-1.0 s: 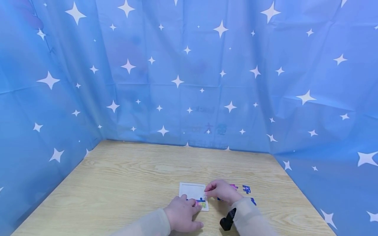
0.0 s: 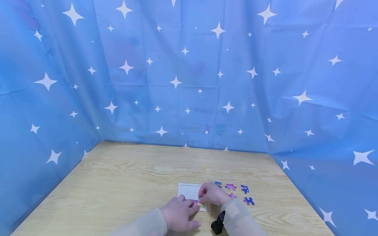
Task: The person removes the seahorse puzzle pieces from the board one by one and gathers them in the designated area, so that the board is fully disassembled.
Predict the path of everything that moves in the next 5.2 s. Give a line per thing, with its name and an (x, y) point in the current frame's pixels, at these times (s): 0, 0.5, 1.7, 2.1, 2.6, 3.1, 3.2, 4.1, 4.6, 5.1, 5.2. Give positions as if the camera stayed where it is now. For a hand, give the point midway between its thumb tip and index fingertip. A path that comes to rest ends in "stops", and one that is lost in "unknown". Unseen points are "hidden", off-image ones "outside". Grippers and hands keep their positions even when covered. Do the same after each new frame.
left hand: (206, 216) (197, 218) (191, 218) stops
right hand: (204, 200) (204, 200) (201, 196) (188, 199) stops

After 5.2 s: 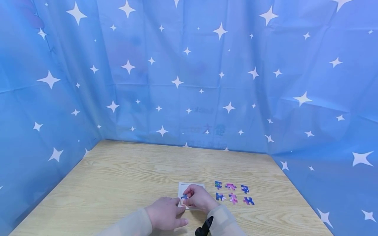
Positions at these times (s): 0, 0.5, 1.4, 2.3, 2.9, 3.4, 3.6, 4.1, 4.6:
peach and blue puzzle piece: (184, 201) (183, 200) (183, 200) (187, 198) (198, 197) (215, 202) (219, 205) (225, 212) (224, 212)
right hand: (188, 200) (188, 198) (190, 197) (192, 193) (204, 193) (220, 198) (225, 200) (229, 208) (229, 209)

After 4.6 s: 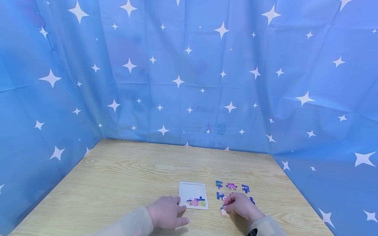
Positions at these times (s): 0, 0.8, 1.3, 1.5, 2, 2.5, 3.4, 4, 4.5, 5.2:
left hand: (192, 215) (193, 215) (192, 215) (192, 215) (195, 217) (199, 218) (200, 219) unknown
right hand: (230, 208) (212, 197) (195, 198) (194, 201) (195, 203) (196, 203) (195, 203) (195, 201) stops

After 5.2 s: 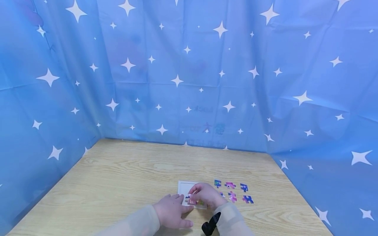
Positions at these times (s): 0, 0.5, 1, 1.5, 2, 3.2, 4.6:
pink and blue puzzle piece: (191, 199) (194, 198) (209, 198) (227, 203) (236, 209) (238, 211) hidden
right hand: (194, 198) (197, 198) (213, 197) (231, 203) (240, 207) (241, 207) (204, 200)

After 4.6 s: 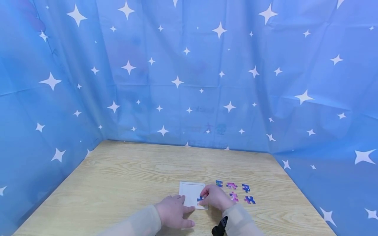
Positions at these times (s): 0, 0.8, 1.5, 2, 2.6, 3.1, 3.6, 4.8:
yellow-green and blue puzzle piece: (201, 201) (201, 201) (201, 201) (201, 201) (201, 202) (201, 201) (211, 199) (254, 212)
right hand: (205, 201) (205, 201) (205, 201) (205, 201) (206, 200) (206, 198) (216, 196) (259, 208)

